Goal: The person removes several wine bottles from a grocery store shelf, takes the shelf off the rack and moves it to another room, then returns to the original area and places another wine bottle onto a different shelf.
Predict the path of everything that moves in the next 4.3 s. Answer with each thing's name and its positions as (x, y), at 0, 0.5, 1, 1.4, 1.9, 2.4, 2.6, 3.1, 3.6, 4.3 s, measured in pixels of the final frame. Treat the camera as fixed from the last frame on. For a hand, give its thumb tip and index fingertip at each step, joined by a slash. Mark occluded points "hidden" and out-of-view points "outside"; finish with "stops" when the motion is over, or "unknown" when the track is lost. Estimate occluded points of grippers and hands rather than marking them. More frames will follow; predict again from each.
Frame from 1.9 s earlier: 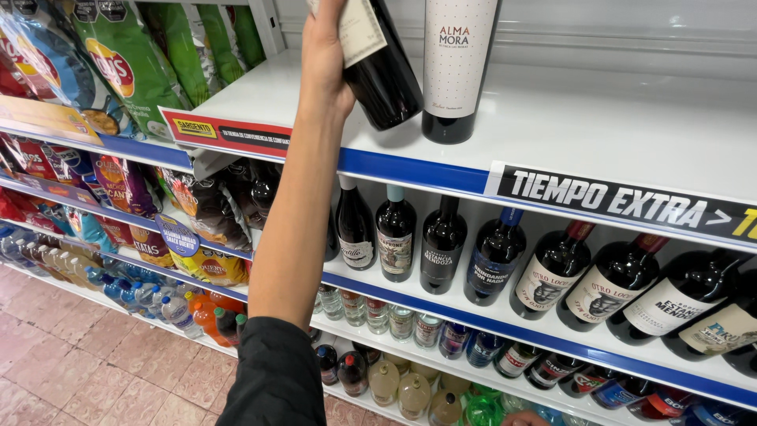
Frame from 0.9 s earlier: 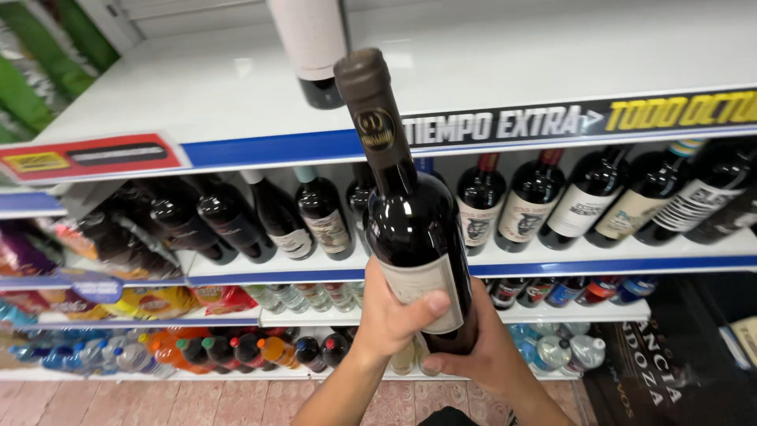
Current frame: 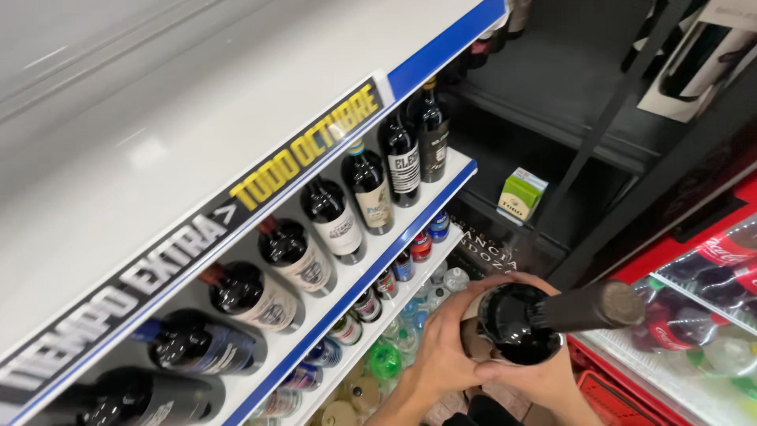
dark wine bottle with cream label and brown cap: (520, 322) (589, 148) (528, 34) (509, 13) (501, 14) (494, 27) (492, 29) (488, 26) (483, 23) (485, 19)
left hand: (511, 354)/(491, 288) (540, 221)/(522, 179) (506, 250)/(509, 252) (487, 252)/(493, 257) (484, 246)/(490, 248) (494, 243)/(498, 250) (496, 248)/(500, 254) stops
right hand: (479, 374)/(511, 279) (536, 175)/(599, 124) (501, 50)/(563, 12) (483, 23)/outside (477, 30)/outside (468, 62)/(506, 24) (473, 84)/(501, 47) (467, 79)/(498, 43) (466, 77)/(495, 49) (465, 78)/(495, 50)

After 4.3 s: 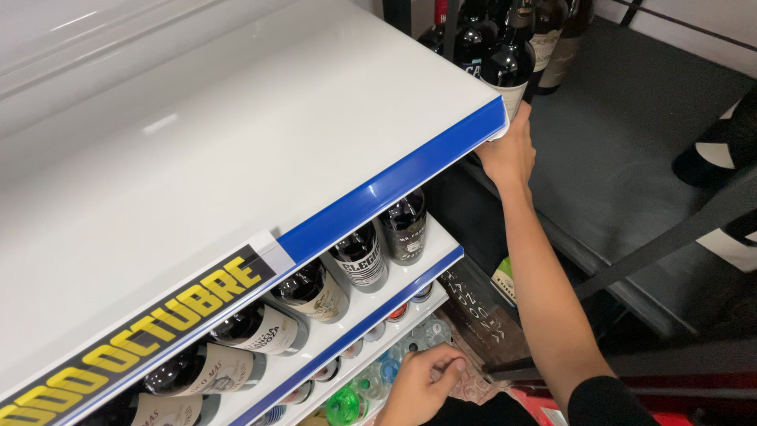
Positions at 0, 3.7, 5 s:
dark wine bottle with cream label and brown cap: (506, 73) hidden (501, 95)
left hand: (462, 367)/(465, 375) outside outside
right hand: (469, 139)/(512, 111) outside outside

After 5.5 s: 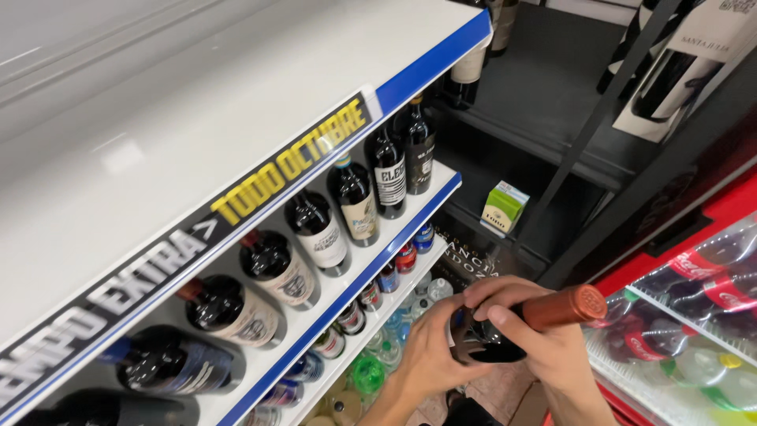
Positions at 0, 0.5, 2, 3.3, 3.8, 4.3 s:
Alma Mora wine bottle with white label and red cap: (497, 328) (580, 144) (523, 50) (497, 40) stops
left hand: (494, 362)/(468, 302) (518, 224)/(515, 190) (461, 255)/(468, 261) (463, 261)/(472, 267) stops
right hand: (490, 314)/(480, 322) (590, 132)/(571, 151) (511, 36)/(534, 18) (484, 89)/(498, 58) stops

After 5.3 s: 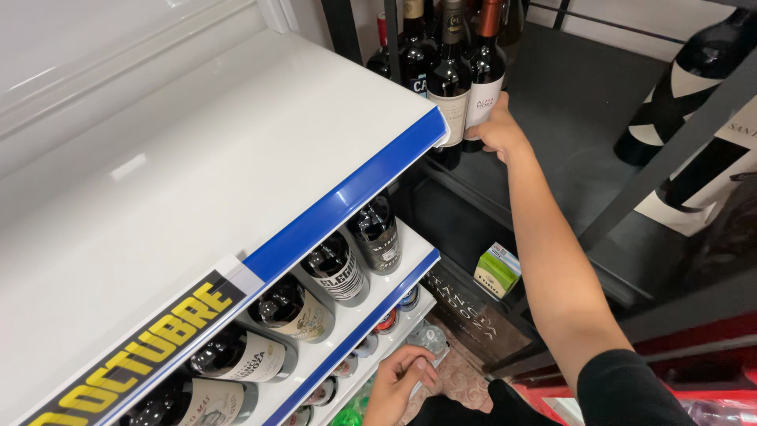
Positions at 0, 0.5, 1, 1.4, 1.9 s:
white metal shelf with blue edge and promo signs: (142, 219) (142, 219) (142, 219) (142, 219) (5, 314)
left hand: (426, 364)/(437, 366) (405, 373)/(413, 373) (355, 408)/(365, 402) outside outside
right hand: (466, 139)/(489, 101) (458, 266)/(453, 264) unknown

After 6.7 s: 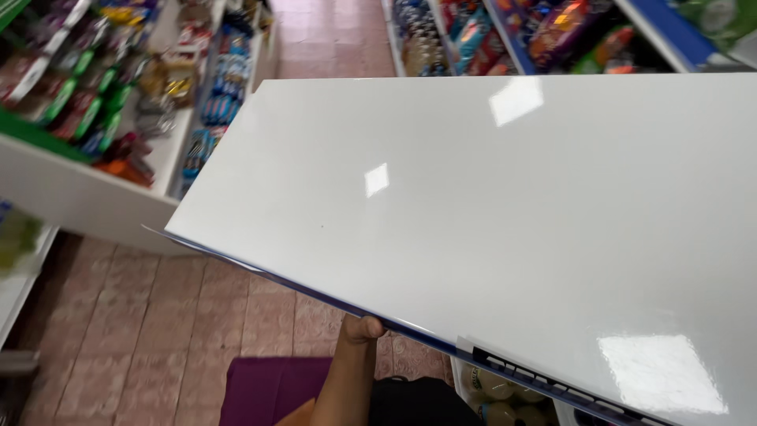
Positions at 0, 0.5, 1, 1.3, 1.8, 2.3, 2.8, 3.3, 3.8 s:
white metal shelf with blue edge and promo signs: (532, 219) (388, 233) (357, 263) (343, 291) (342, 294) (327, 290) (347, 236) (342, 194) (284, 167)
left hand: (381, 334)/(398, 280) (332, 399)/(333, 346) (332, 408)/(329, 365) (329, 424)/(323, 377) outside/(310, 399) outside (271, 169)/(298, 171) (292, 143)/(317, 157) (203, 90)/(212, 94)

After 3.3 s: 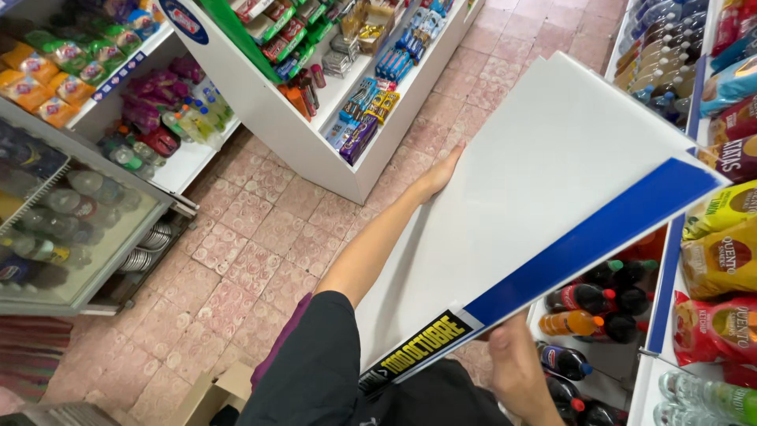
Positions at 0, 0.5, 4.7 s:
white metal shelf with blue edge and promo signs: (497, 231) (453, 187) outside
left hand: (467, 145)/(484, 166) (408, 65)/(413, 67) outside
right hand: (501, 331)/(481, 295) (514, 223)/(535, 168) unknown

